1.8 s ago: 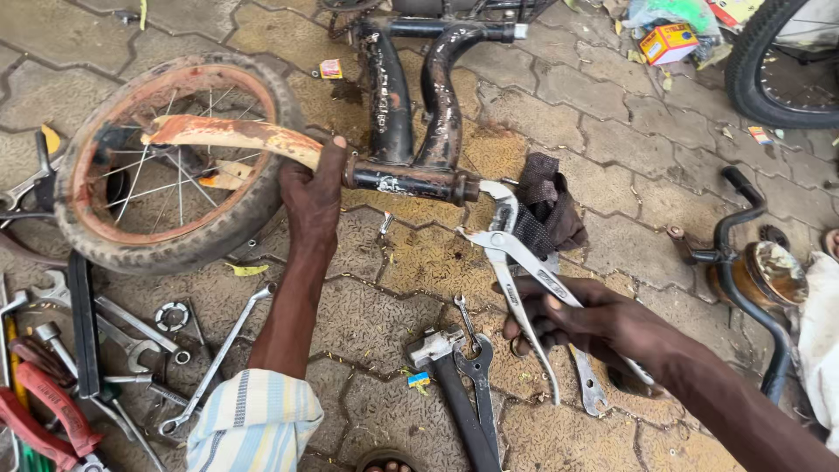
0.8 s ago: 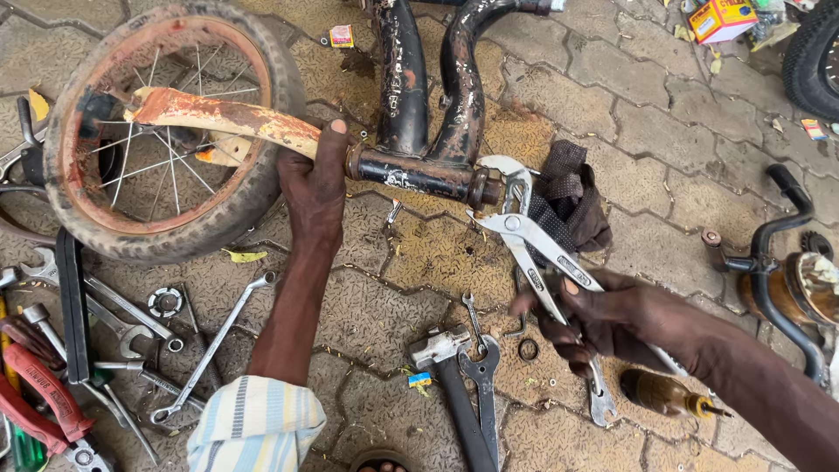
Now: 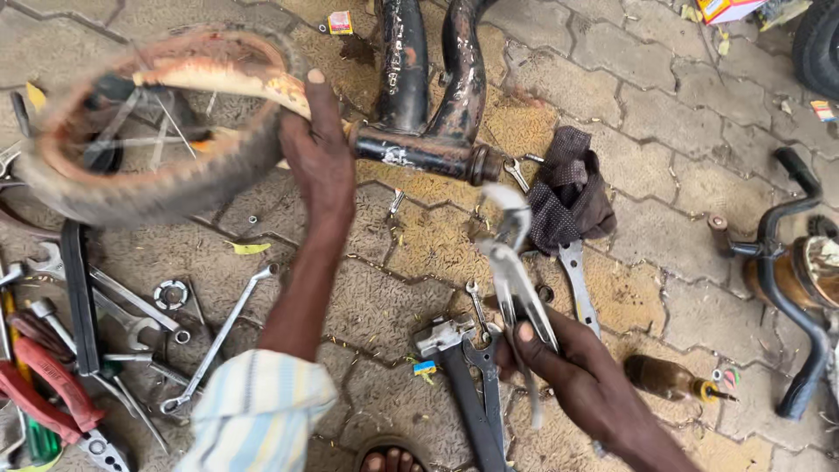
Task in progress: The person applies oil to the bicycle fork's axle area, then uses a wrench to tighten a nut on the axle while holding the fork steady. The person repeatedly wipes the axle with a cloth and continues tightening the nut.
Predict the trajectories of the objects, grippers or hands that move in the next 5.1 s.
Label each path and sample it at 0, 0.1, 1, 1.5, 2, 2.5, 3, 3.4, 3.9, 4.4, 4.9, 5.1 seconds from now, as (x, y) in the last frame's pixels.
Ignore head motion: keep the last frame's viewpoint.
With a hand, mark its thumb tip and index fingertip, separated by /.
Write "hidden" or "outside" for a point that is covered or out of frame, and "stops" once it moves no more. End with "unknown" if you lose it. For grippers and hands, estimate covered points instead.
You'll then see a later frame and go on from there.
small bicycle with rusty orange fork and front wheel: (216, 100) (224, 107) (234, 126) (231, 128) (218, 102) (224, 123) (219, 128) (199, 111) (222, 91) (214, 107) (220, 108) (197, 95)
silver tongue-and-groove pliers: (514, 286) (524, 269) (536, 240) (529, 237) (515, 245) (525, 241) (520, 240) (511, 232) (528, 233) (525, 220) (524, 220) (502, 216)
left hand: (309, 81)/(330, 97) (323, 91)/(326, 90) (363, 110)/(367, 114) (341, 125)/(370, 125) (357, 79)/(366, 108) (353, 115)/(370, 125) (339, 131)/(352, 107) (345, 83)/(346, 91) (392, 84)/(393, 109) (333, 101)/(352, 96) (340, 100)/(341, 89) (331, 69)/(337, 87)
right hand: (520, 330)/(502, 338) (527, 329)/(517, 324) (519, 284)/(544, 243) (508, 272)/(517, 251) (487, 268)/(478, 292) (520, 277)/(506, 278) (506, 270)/(506, 266) (482, 268)/(499, 256) (511, 254)/(499, 257) (517, 248)/(511, 242) (501, 255)/(509, 239) (480, 253)/(499, 230)

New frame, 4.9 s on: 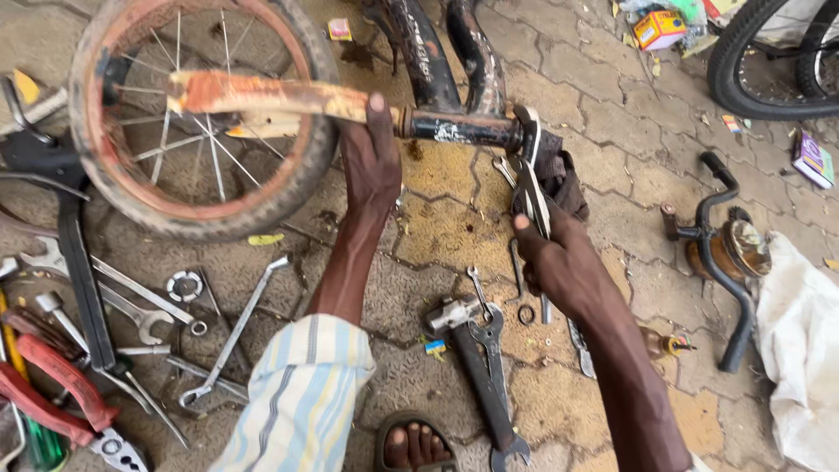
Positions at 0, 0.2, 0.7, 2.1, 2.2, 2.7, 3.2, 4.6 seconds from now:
small bicycle with rusty orange fork and front wheel: (257, 102) (232, 89) (236, 73) (207, 70) (214, 74) (219, 95) (224, 91) (251, 73)
silver tongue-and-groove pliers: (535, 203) (516, 201) (516, 208) (491, 207) (495, 200) (518, 197) (521, 179) (416, 266)
dark dotted cloth: (560, 181) (560, 181) (560, 181) (560, 181) (560, 181) (560, 181) (560, 181) (542, 179)
left hand: (374, 98)/(366, 89) (363, 71)/(360, 88) (393, 70)/(379, 97) (356, 61)/(331, 79) (360, 69)/(345, 88) (354, 84)/(357, 90) (352, 79)/(357, 82) (367, 59)/(363, 62)
right hand: (520, 232)/(519, 221) (501, 231)/(510, 214) (504, 238)/(490, 230) (482, 231)/(490, 202) (482, 234)/(494, 197) (519, 215)/(515, 194) (513, 211)/(501, 207) (552, 198)/(569, 172)

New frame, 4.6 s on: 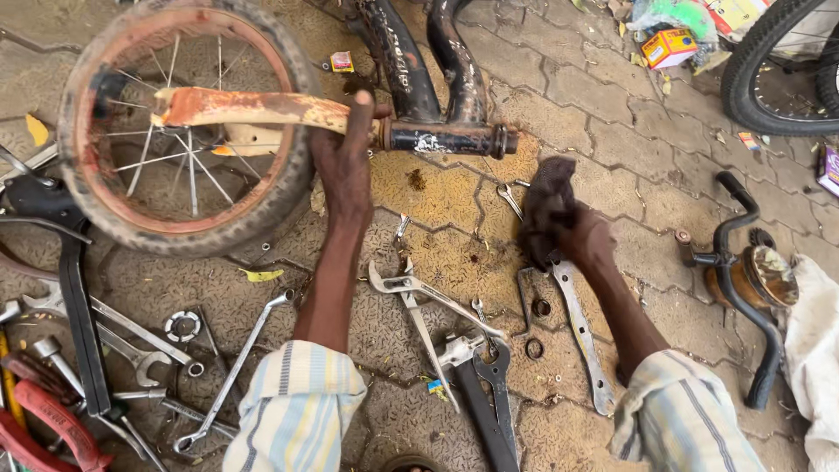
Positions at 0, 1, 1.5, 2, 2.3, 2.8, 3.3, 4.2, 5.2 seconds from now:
small bicycle with rusty orange fork and front wheel: (244, 117) (236, 117) (203, 108) (213, 109) (208, 112) (204, 103) (228, 130) (248, 144) (248, 144)
silver tongue-and-groove pliers: (423, 302) (423, 302) (423, 302) (423, 302) (423, 302) (423, 302) (423, 302) (413, 269) (499, 280)
dark dotted cloth: (547, 210) (504, 191) (464, 182) (466, 204) (469, 193) (446, 153) (565, 254) stops
left hand: (362, 99)/(358, 100) (349, 96)/(362, 114) (328, 74)/(335, 115) (333, 89)/(342, 109) (312, 88)/(340, 110) (317, 75)/(331, 114) (339, 94)/(358, 119) (360, 250)/(363, 250) (443, 221)/(433, 190)
right hand: (559, 225)/(577, 198) (489, 176)/(498, 168) (451, 169)/(504, 166) (464, 171)/(483, 170) (459, 180)/(470, 168) (467, 165)/(481, 135) (487, 271)/(523, 242) (411, 296)/(427, 265) (491, 298)/(487, 284)

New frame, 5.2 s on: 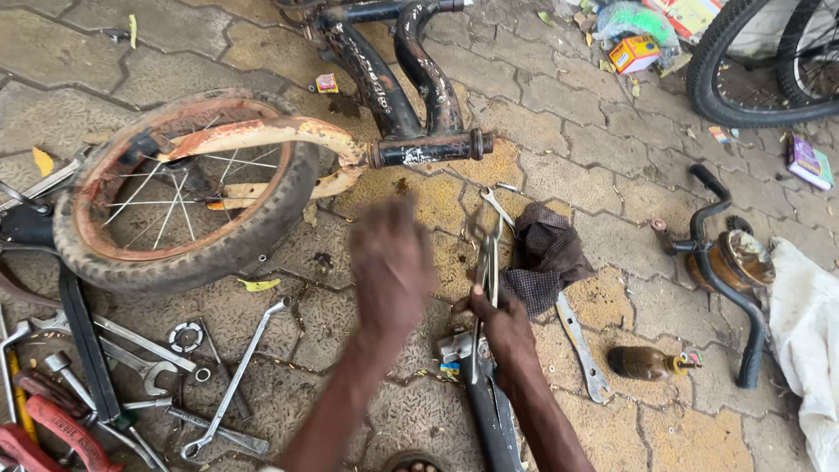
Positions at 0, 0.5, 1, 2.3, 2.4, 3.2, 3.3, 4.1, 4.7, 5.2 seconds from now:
small bicycle with rusty orange fork and front wheel: (244, 157) (233, 158) (234, 159) (233, 159) (231, 158) (233, 156) (233, 154) (234, 155) (230, 153) (227, 151)
silver tongue-and-groove pliers: (486, 275) (486, 207) (479, 199) (490, 209) (491, 210) (483, 201) (483, 198) (485, 206) (495, 202) (492, 189)
left hand: (426, 219)/(415, 191) (362, 142)/(362, 134) (387, 159)/(349, 107) (357, 127)/(360, 168) (355, 124)/(359, 149) (335, 118)/(355, 155) (336, 117)/(357, 157) (348, 123)/(358, 155) (347, 125)/(356, 150) (342, 123)/(355, 157)
right hand: (480, 293)/(476, 281) (472, 231)/(499, 196) (470, 227)/(483, 222) (476, 237)/(496, 209) (476, 237)/(494, 209) (468, 228)/(479, 223) (468, 220)/(478, 213) (473, 229)/(480, 215) (478, 224)/(490, 212) (481, 206)/(481, 202)

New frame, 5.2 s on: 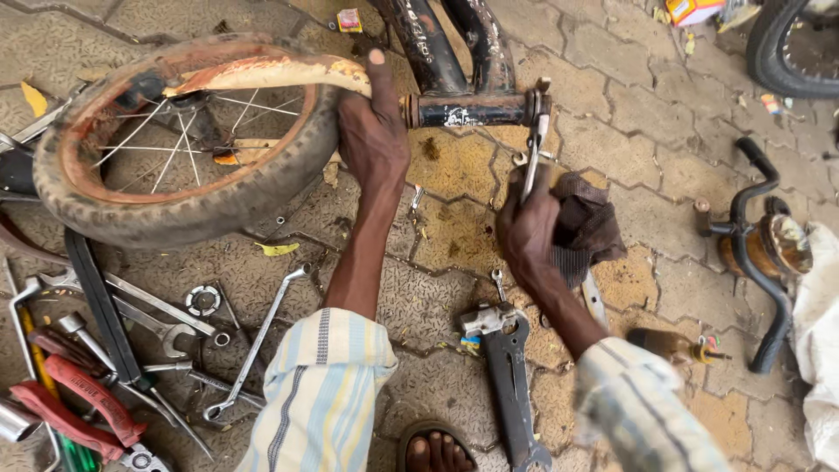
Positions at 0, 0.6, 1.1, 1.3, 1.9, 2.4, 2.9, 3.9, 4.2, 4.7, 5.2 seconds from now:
small bicycle with rusty orange fork and front wheel: (244, 100) (253, 107) (263, 108) (254, 107) (246, 104) (244, 96) (248, 103) (237, 90) (239, 95) (233, 95) (228, 96)
silver tongue-and-groove pliers: (534, 157) (535, 292) (575, 188) (562, 174) (558, 158) (545, 179) (546, 181) (545, 190) (569, 162) (540, 192) (559, 187)
left hand: (373, 71)/(384, 112) (400, 75)/(396, 97) (404, 78)/(403, 101) (397, 74)/(402, 84) (367, 62)/(387, 87) (369, 65)/(385, 87) (366, 71)/(388, 93) (361, 55)/(377, 110) (373, 57)/(382, 102) (366, 57)/(368, 79) (361, 61)/(366, 92)
right hand: (521, 176)/(519, 171) (506, 306)/(505, 286) (565, 218)/(554, 216) (562, 196)/(555, 201) (535, 186)/(548, 217) (522, 203)/(515, 230) (524, 206)/(523, 232) (521, 215)/(512, 232) (558, 189)/(573, 237) (522, 214)/(527, 252) (553, 204)/(541, 221)

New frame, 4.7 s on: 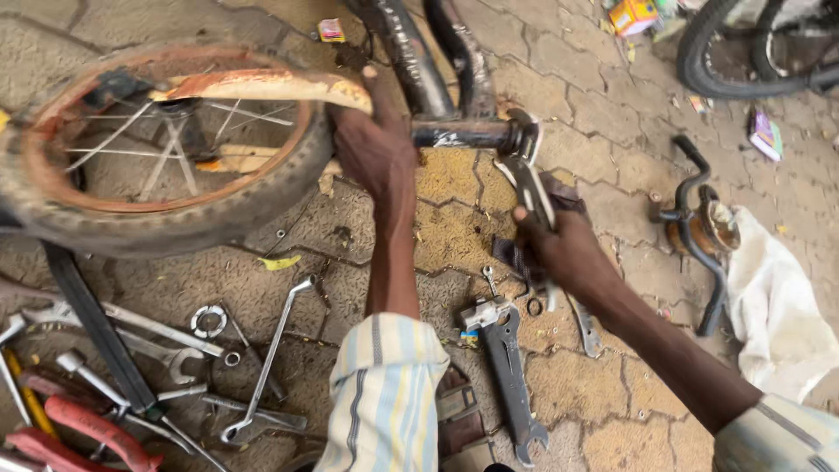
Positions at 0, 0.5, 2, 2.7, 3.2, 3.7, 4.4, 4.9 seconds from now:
small bicycle with rusty orange fork and front wheel: (233, 110) (227, 111) (233, 119) (236, 113) (257, 111) (257, 117) (260, 113) (251, 106)
silver tongue-and-groove pliers: (531, 194) (553, 190) (557, 173) (552, 167) (571, 180) (565, 201) (532, 178) (512, 183)
left hand: (369, 72)/(365, 91) (363, 76)/(363, 104) (349, 103)/(359, 100) (370, 75)/(365, 93) (383, 72)/(377, 94) (378, 80)/(372, 96) (383, 75)/(372, 90) (377, 58)/(365, 87)
right hand: (517, 215)/(520, 248) (550, 206)/(537, 221) (547, 185)/(538, 222) (536, 189)/(552, 207) (565, 202)/(546, 215) (562, 238)/(552, 226) (520, 201)/(524, 204) (499, 205)/(500, 207)

